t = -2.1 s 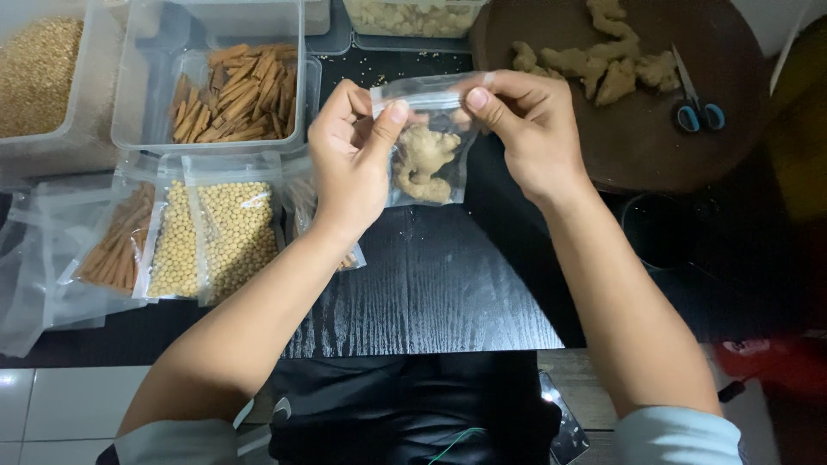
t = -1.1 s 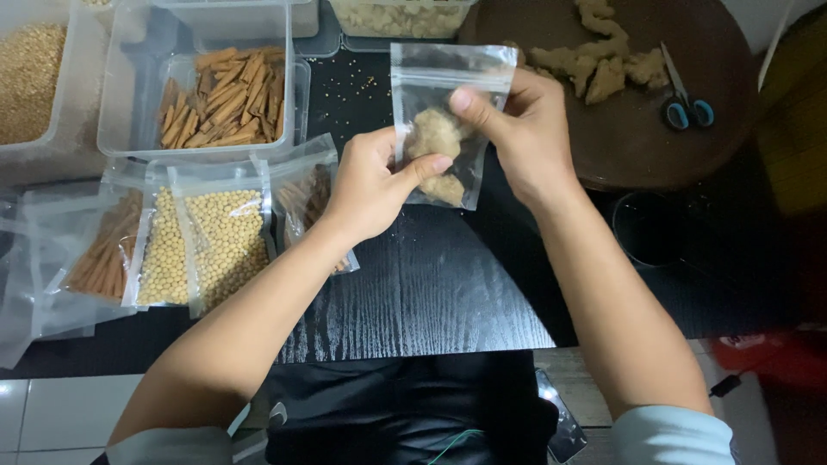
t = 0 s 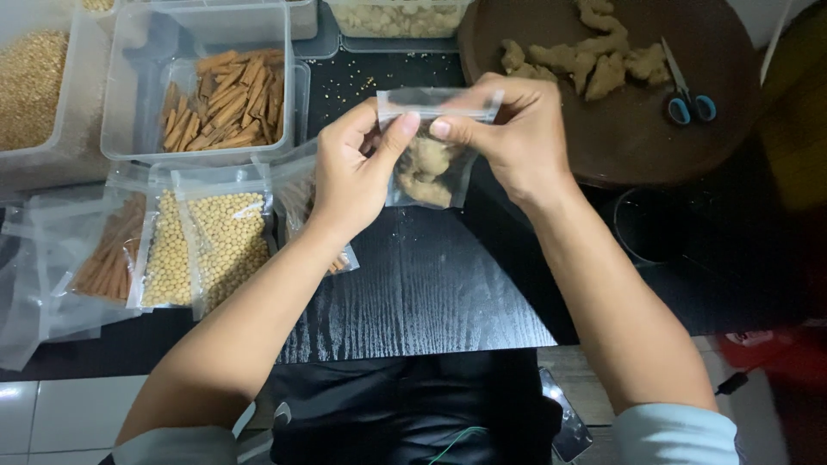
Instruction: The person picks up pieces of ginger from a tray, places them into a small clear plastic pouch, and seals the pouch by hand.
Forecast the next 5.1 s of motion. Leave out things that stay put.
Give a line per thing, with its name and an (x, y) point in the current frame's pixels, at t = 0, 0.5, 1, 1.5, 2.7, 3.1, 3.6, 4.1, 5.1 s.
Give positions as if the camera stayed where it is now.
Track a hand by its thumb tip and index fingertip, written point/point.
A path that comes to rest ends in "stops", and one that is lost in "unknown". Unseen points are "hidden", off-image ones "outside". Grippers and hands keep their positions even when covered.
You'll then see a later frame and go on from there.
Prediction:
clear zip pouch filled with ginger: (432, 149) (418, 143) (418, 143) (427, 120) (436, 134) (423, 129) (437, 156) (422, 152) (427, 158)
left hand: (413, 120)/(422, 118) (396, 107)/(410, 108) (367, 97)/(412, 108) (417, 121)/(413, 98) (440, 161)/(425, 116) (433, 171)/(431, 121) (441, 170)/(438, 126) (409, 120)/(413, 118) (396, 111)/(410, 111)
right hand: (432, 122)/(445, 111) (437, 122)/(433, 107) (455, 110)/(434, 107) (424, 162)/(433, 120) (441, 151)/(445, 96) (433, 161)/(445, 117) (444, 108)/(450, 111) (452, 104)/(452, 119) (447, 113)/(476, 118)

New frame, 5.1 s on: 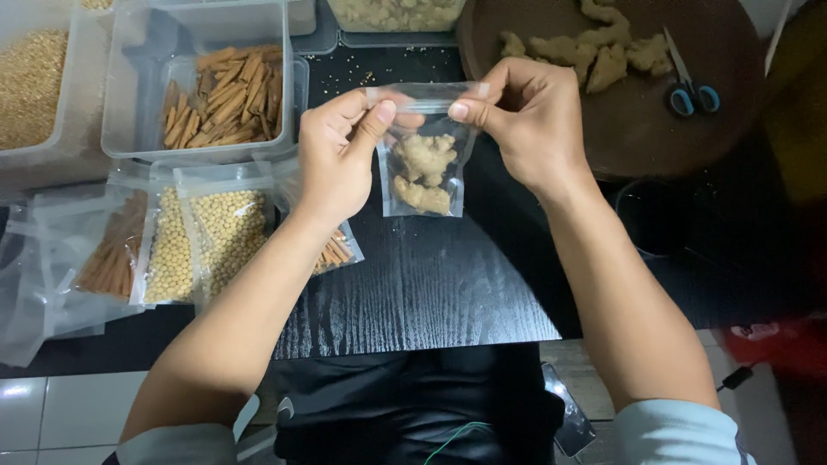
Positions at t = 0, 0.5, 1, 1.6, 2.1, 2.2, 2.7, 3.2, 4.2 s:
clear zip pouch filled with ginger: (425, 151) (399, 141) (431, 105) (435, 112) (426, 112) (425, 112) (424, 115) (418, 132) (255, 231)
left hand: (393, 103)/(407, 103) (380, 95)/(366, 112) (432, 155)/(418, 143) (437, 161)/(424, 146) (420, 167)/(428, 144) (412, 176)/(425, 146) (417, 174)/(420, 156) (395, 132)/(392, 153) (202, 241)/(195, 238)
right hand: (445, 105)/(474, 110) (430, 139)/(438, 123) (439, 123)/(438, 104) (424, 163)/(429, 103) (442, 119)/(442, 97) (443, 114)/(444, 98) (444, 117)/(456, 118) (437, 131)/(445, 110) (269, 227)/(262, 215)

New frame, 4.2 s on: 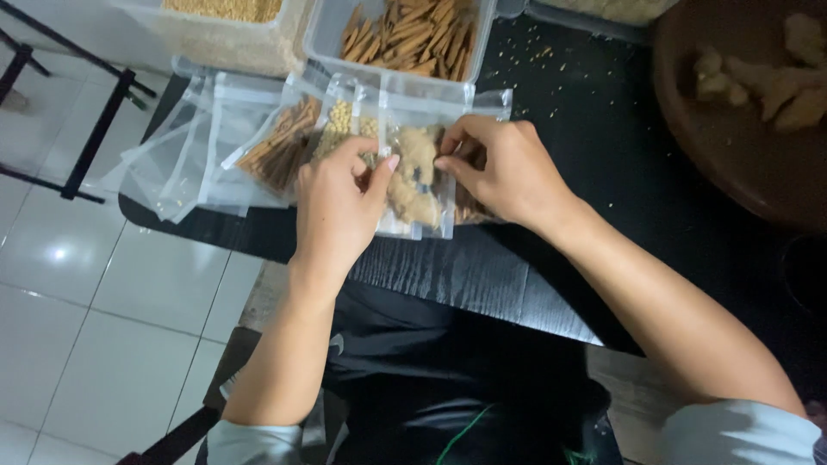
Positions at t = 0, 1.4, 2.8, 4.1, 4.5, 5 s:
clear zip pouch filled with ginger: (420, 165) (407, 144) stops
empty clear zip pouch: (239, 139) (242, 136) (284, 39) (785, 86) (787, 60) (824, 54)
left hand: (390, 156)/(379, 152) (215, 128)/(185, 118) (208, 4)/(228, 24) outside/(804, 63) outside/(808, 73) outside
right hand: (445, 163)/(443, 150) (415, 143)/(405, 135) (459, 92)/(464, 38) outside outside outside

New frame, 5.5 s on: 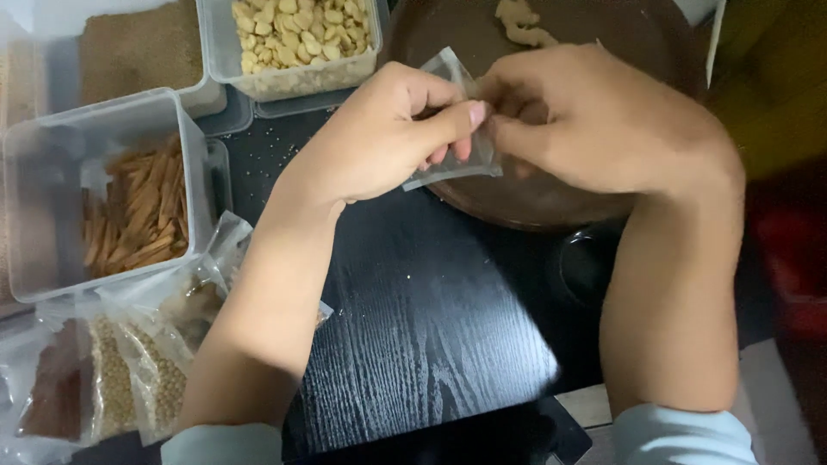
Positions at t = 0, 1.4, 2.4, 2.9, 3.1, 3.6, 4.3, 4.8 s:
empty clear zip pouch: (452, 129) (424, 147) (457, 179) (465, 130) (452, 118) (452, 95) (442, 107) (398, 133)
left hand: (481, 110)/(460, 165) (492, 94)/(494, 137) (517, 200)/(539, 127) (515, 165)/(537, 95) (497, 136)/(517, 95) (507, 96)/(507, 50) (492, 82)/(494, 20) (448, 146)/(425, 112)
right hand: (491, 125)/(478, 140) (522, 72)/(539, 81) (483, 162)/(472, 151) (489, 140)/(480, 119) (494, 115)/(475, 85) (540, 81)/(556, 49) (514, 123)/(507, 74) (502, 125)/(492, 87)

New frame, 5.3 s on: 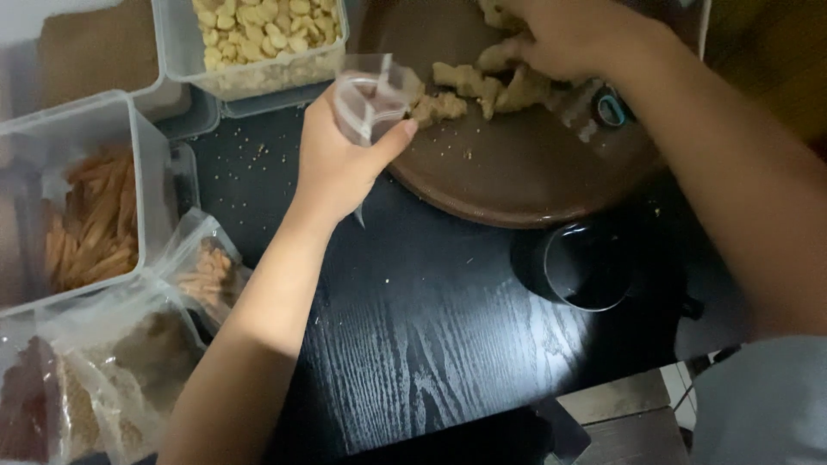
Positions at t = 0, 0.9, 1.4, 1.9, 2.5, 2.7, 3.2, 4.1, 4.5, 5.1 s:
empty clear zip pouch: (371, 114) (348, 113) (352, 114) stops
large knobby ginger piece: hidden (573, 71) outside (563, 3) (546, 11) stops
thick elongated ginger piece: (501, 56) (501, 56) (501, 56) (505, 73) (496, 55) (514, 23) (501, 15) (501, 12) (477, 19) hidden
small curved ginger piece: (501, 13) (448, 68) stops
left hand: (413, 122)/(395, 100) (372, 117)/(381, 75) (372, 118)/(390, 90) (372, 118)/(385, 77) (374, 117)/(389, 87) stops
right hand: (505, 53)/(496, 0) (493, 39)/(479, 13) (563, 23)/(575, 7) (505, 82)/(500, 39) (505, 76)/(505, 37) (533, 24)/(522, 37) (511, 52)/(526, 7) (535, 15)/(511, 45) (500, 39)/(511, 6) (474, 101)/(481, 75)

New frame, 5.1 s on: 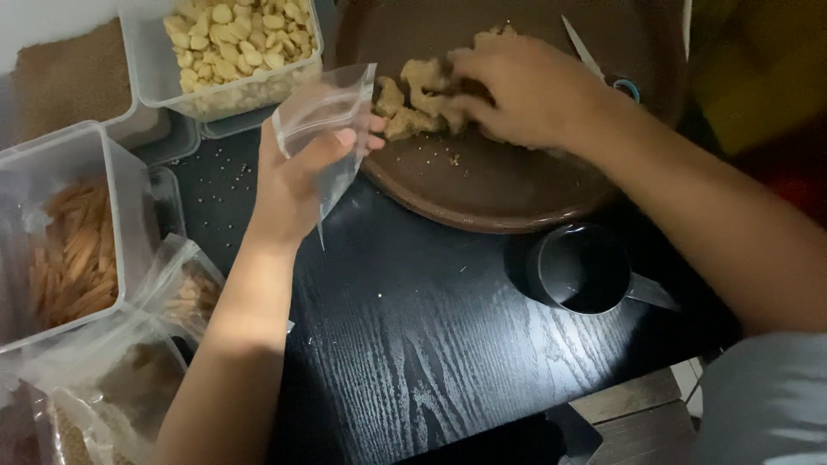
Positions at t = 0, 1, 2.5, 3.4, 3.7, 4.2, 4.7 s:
empty clear zip pouch: (327, 136) (323, 135) (324, 138) (331, 168) (344, 168) (355, 178) (345, 190)
large knobby ginger piece: (495, 39) hidden (496, 41) (484, 32) (466, 55) (340, 123) (249, 209)
small curved ginger piece: (424, 75) (425, 66) (428, 24) stops
left hand: (351, 135)/(367, 104) (346, 138)/(361, 104) (347, 138)/(362, 105) (222, 160)/(390, 143) (285, 144)/(399, 146) (300, 149)/(411, 149) (312, 149)/(407, 157)
right hand: (456, 107)/(461, 81) (427, 69)/(419, 51) (516, 47)/(517, 25) (525, 30)/outside (511, 52)/(504, 22) (419, 82)/(411, 50) (385, 140)/(366, 121)

